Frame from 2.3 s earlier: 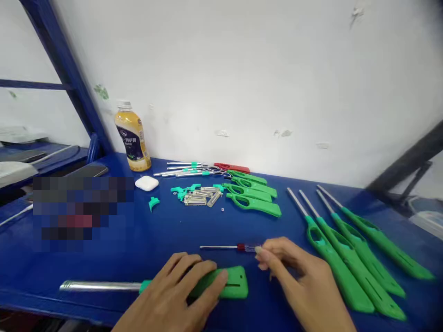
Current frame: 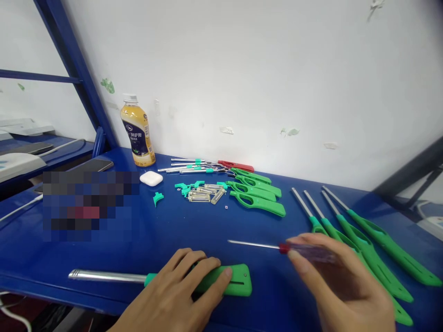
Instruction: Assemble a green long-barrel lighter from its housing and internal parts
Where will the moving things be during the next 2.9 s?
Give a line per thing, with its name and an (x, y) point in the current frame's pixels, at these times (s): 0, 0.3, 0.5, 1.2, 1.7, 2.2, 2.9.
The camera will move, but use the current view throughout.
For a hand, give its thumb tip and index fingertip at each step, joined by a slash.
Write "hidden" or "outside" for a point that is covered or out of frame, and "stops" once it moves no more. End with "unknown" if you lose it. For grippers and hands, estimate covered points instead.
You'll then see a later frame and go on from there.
small screwdriver with red and clear handle: (282, 248) (285, 262) (288, 264) (255, 251) (260, 265) (264, 265) (267, 267)
left hand: (209, 285)/(230, 271) (207, 286)/(229, 272) (207, 288)/(229, 274) (209, 292)/(230, 275) stops
right hand: (291, 250)/(298, 238) (296, 253)/(297, 238) (294, 256)/(296, 239) (255, 248)/(247, 225) (266, 257)/(256, 246) (263, 260)/(273, 241) (262, 259)/(272, 242)

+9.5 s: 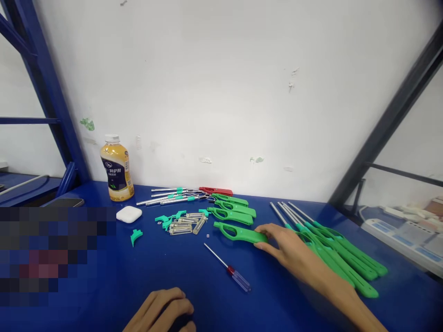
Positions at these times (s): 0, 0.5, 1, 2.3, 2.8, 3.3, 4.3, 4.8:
green housing cover half: (244, 234) (209, 296) (260, 244) (253, 244) stops
green housing half with inner compartments: (244, 238) (204, 317) (197, 300) (197, 300) (197, 300) hidden hidden hidden
metal barrel with teal collar and wires: hidden hidden hidden (180, 199) (174, 201) (187, 200) (186, 205) (187, 205)
right hand: (256, 244)/(255, 234) (232, 301)/(224, 281) (272, 253)/(271, 242) unknown

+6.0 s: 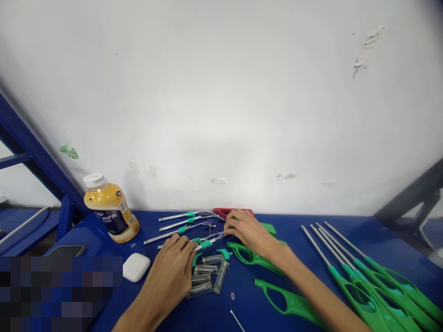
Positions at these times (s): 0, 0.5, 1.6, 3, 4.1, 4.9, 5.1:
metal barrel with teal collar and wires: (205, 244) (203, 239) (203, 240) (200, 242) (200, 245) (194, 245) (193, 248)
left hand: (199, 255)/(197, 245) (197, 251)/(195, 241) (198, 252)/(195, 243) (199, 248)/(196, 238) (200, 249)/(200, 232) (203, 250)/(201, 234) (205, 252)/(201, 240)

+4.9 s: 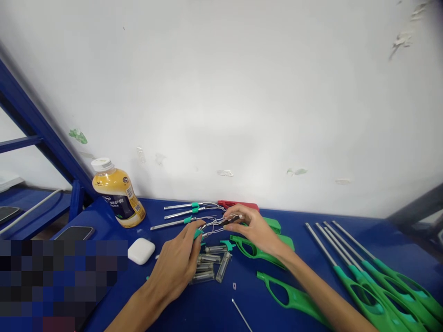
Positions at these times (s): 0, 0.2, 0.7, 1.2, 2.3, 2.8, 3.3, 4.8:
metal barrel with teal collar and wires: (198, 234) (197, 237) (194, 239) (194, 239) outside outside outside outside
left hand: (206, 240)/(205, 224) (208, 242)/(205, 230) (208, 243)/(204, 235) (207, 245)/(203, 236) outside unknown
right hand: (223, 222)/(219, 214) (222, 223)/(219, 214) (220, 228)/(216, 219) (224, 226)/(218, 219) outside outside outside outside

